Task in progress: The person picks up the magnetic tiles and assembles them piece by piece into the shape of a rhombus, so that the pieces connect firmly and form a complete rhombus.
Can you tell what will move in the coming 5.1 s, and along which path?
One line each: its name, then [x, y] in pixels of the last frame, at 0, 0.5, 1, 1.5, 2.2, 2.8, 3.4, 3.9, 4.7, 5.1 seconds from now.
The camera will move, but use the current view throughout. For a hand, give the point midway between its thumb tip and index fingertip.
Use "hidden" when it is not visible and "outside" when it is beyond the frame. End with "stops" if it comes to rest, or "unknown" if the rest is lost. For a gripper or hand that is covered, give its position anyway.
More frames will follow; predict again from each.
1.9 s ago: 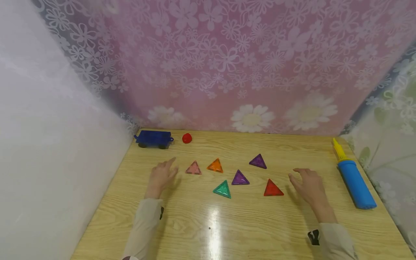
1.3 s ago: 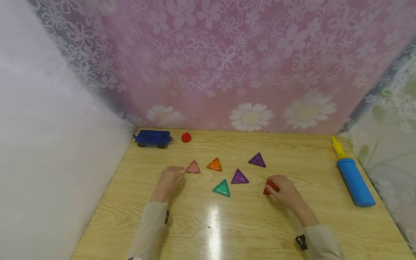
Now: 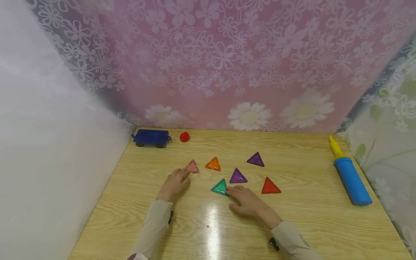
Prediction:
pink triangular magnetic tile: [192, 168] [191, 168] [191, 173] [197, 183] [203, 191] [203, 192] [203, 192] [206, 193] stops
green triangular magnetic tile: [220, 188] [220, 188] [221, 189] [223, 192] [226, 195] [225, 194] [224, 195] [223, 196] stops
left hand: [194, 174] [194, 177] [198, 185] [206, 195] [209, 197] [206, 190] [208, 192] [211, 193] [216, 192] [216, 192]
right hand: [232, 197] [232, 198] [234, 200] [236, 204] [236, 199] [231, 192] [230, 193] [230, 192] [225, 192] [224, 192]

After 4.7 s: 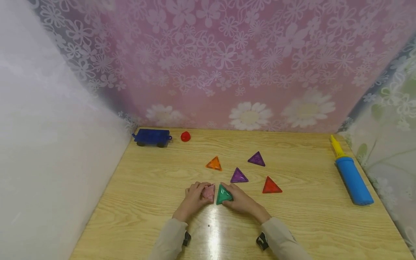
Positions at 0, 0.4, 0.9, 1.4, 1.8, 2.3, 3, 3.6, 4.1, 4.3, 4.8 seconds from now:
right hand: [226, 192] [225, 192] [224, 193] [224, 194] [222, 196] [220, 198] [220, 197] [223, 178] [223, 178] [222, 180] [224, 186]

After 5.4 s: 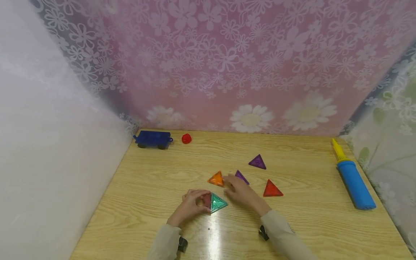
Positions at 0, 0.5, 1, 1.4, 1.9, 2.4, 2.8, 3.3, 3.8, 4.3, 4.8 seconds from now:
orange triangular magnetic tile: [217, 179] [217, 179] [217, 181] [219, 181] [221, 185] [222, 188] [221, 188] [218, 189] stops
right hand: [227, 183] [222, 176] [222, 179] [224, 180] [226, 184] [227, 188] [226, 185] [222, 190] stops

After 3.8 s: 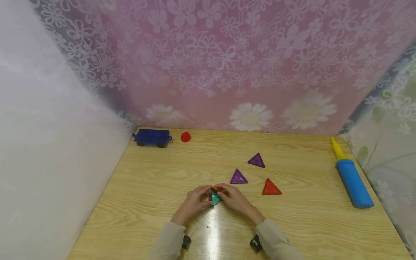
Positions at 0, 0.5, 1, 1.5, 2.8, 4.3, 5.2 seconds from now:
pink triangular magnetic tile: [209, 195] [211, 196] [212, 196] [213, 196] [206, 187] stops
green triangular magnetic tile: [215, 197] [216, 198] [218, 200] [218, 198] [211, 187] stops
orange triangular magnetic tile: [217, 188] [217, 190] [214, 190] [216, 189] [210, 180] [209, 180] [206, 181]
purple triangular magnetic tile: [239, 178] [239, 178] [239, 178] [239, 178] [237, 177] [234, 194] [235, 194]
left hand: [218, 194] [218, 193] [218, 194] [221, 193] [213, 184] [213, 183] [237, 201]
right hand: [220, 189] [219, 190] [220, 189] [224, 187] [243, 184] [241, 199] [267, 191]

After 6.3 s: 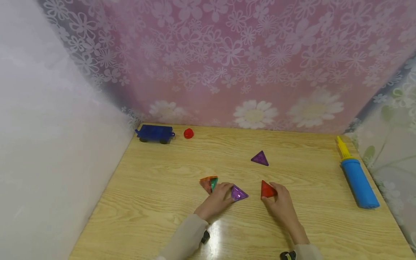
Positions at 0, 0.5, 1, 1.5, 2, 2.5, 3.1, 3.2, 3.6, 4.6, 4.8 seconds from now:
red triangular magnetic tile: [267, 190] [267, 190] [264, 190] [259, 192] [256, 192] [253, 192] [252, 192] stops
left hand: [238, 191] [241, 189] [243, 189] [245, 188] [245, 189] [246, 189] [246, 190] [246, 191] [246, 193] [250, 191] [250, 191]
right hand: [270, 190] [271, 190] [267, 190] [260, 191] [257, 191] [254, 192] [253, 192] [253, 193] [254, 194] [258, 181] [261, 174]

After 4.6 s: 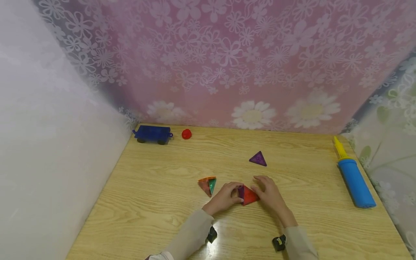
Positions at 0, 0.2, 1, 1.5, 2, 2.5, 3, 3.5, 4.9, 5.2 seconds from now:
dark purple triangular magnetic tile: [258, 159] [258, 159] [257, 168] [260, 179] [260, 180] [261, 181] [261, 182] [258, 189] [250, 191] [250, 191]
right hand: [256, 181] [259, 174] [263, 177] [266, 181] [266, 181] [266, 182] [267, 183] [266, 189] [256, 190] [256, 190]

